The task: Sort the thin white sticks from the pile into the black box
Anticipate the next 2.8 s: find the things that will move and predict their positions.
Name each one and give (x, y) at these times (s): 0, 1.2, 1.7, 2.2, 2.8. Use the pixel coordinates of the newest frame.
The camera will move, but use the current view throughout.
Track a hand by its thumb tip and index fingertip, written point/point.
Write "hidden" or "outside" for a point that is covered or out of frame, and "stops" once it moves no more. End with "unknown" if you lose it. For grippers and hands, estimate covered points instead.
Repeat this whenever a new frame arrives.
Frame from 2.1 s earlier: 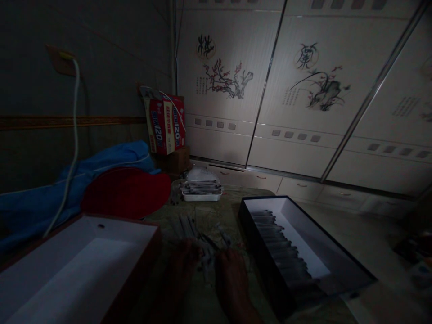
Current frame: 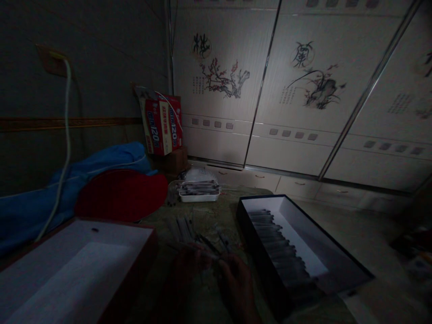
thin white translucent stick sleeve: (200, 250) (201, 252) (201, 252) (202, 253) (229, 244)
left hand: (199, 245)/(203, 249) (203, 250)/(202, 252) (196, 245)/(200, 240) (200, 248)/(202, 241) (205, 266)/(207, 260)
right hand: (221, 261)/(219, 265) (222, 265)/(215, 272) (220, 266)/(216, 273) (222, 267)/(216, 264) (235, 258)/(235, 246)

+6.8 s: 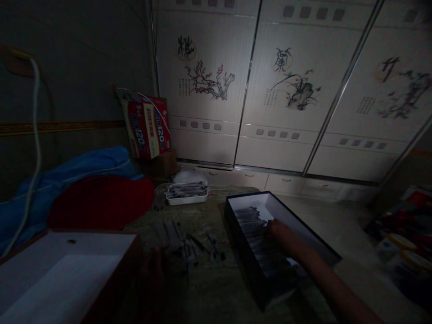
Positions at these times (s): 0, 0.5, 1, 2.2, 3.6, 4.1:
thin white translucent stick sleeve: hidden hidden hidden (172, 242) (171, 252) (170, 248)
left hand: (161, 247)/(156, 242) (154, 247)/(162, 250) (153, 248)/(161, 250) (161, 246)/(162, 247) (165, 245)/(168, 250) (172, 257)/(172, 249)
right hand: (272, 234)/(265, 237) (227, 255)/(220, 257) (189, 259)/(185, 255) (188, 247)/(190, 242) (209, 251)/(206, 250) (204, 261)/(203, 266)

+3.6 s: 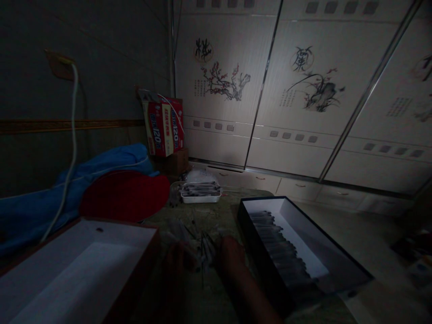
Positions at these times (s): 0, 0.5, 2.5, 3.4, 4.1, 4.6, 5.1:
thin white translucent stick sleeve: (188, 248) (186, 244) (197, 248) (202, 251) (204, 253) stops
left hand: (182, 241)/(184, 246) (188, 253)/(187, 245) (198, 245)/(200, 248) (206, 250)/(206, 254) stops
right hand: (223, 252)/(220, 250) (221, 261)/(220, 266) (221, 261)/(219, 259) (223, 260)/(220, 273) (221, 268)/(217, 264) (222, 268)/(217, 267) (222, 266)/(215, 275)

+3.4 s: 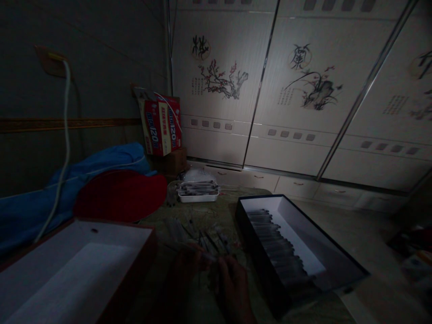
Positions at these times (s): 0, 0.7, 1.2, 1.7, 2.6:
thin white translucent stick sleeve: (198, 251) (201, 252) (201, 253) (202, 254) (233, 241)
left hand: (203, 250)/(203, 253) (202, 248)/(204, 254) (204, 250)/(204, 255) (204, 250)/(205, 254) (205, 256)/(215, 252)
right hand: (220, 259)/(217, 272) (218, 268)/(214, 264) (219, 268)/(214, 266) (219, 265)/(212, 274) (238, 253)/(235, 246)

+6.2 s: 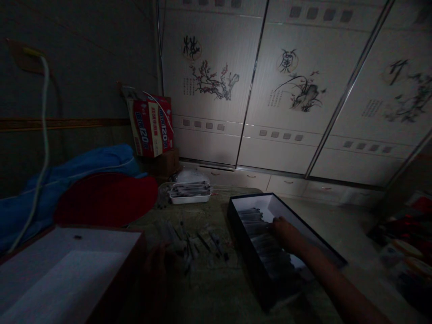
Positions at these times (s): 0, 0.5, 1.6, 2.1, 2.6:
thin white translucent stick sleeve: hidden hidden (180, 242) (170, 241) (173, 246)
left hand: (168, 241)/(165, 237) (162, 244)/(162, 241) (171, 247)/(172, 249) (173, 243)/(177, 253) (174, 243)/(176, 252)
right hand: (277, 230)/(272, 236) (265, 218)/(259, 214) (196, 259)/(193, 256) (213, 245)/(209, 246) (212, 250)/(209, 251)

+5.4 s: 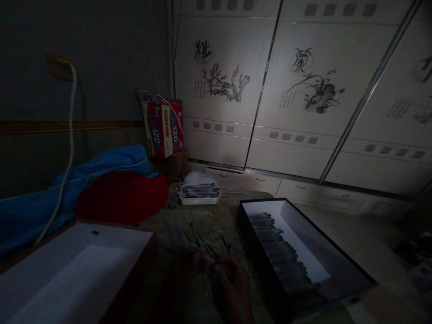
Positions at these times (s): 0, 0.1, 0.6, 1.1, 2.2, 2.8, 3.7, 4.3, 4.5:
thin white translucent stick sleeve: (196, 251) (196, 251) (199, 254) (200, 254) (201, 255) (201, 255) (202, 256) (225, 251) (245, 243)
left hand: (196, 246)/(199, 242) (195, 247)/(197, 241) (199, 246)/(201, 241) (198, 250)/(201, 244) (205, 255)/(206, 260) (205, 254)/(205, 258) (205, 255)/(206, 259) (212, 262)/(213, 262) (218, 259)/(225, 257)
right hand: (219, 266)/(218, 265) (218, 266)/(217, 265) (218, 267)/(217, 269) (217, 272)/(215, 270) (218, 273)/(213, 276) (218, 273)/(213, 274) (219, 273)/(212, 279) (229, 266)/(223, 260) (246, 260)/(240, 258)

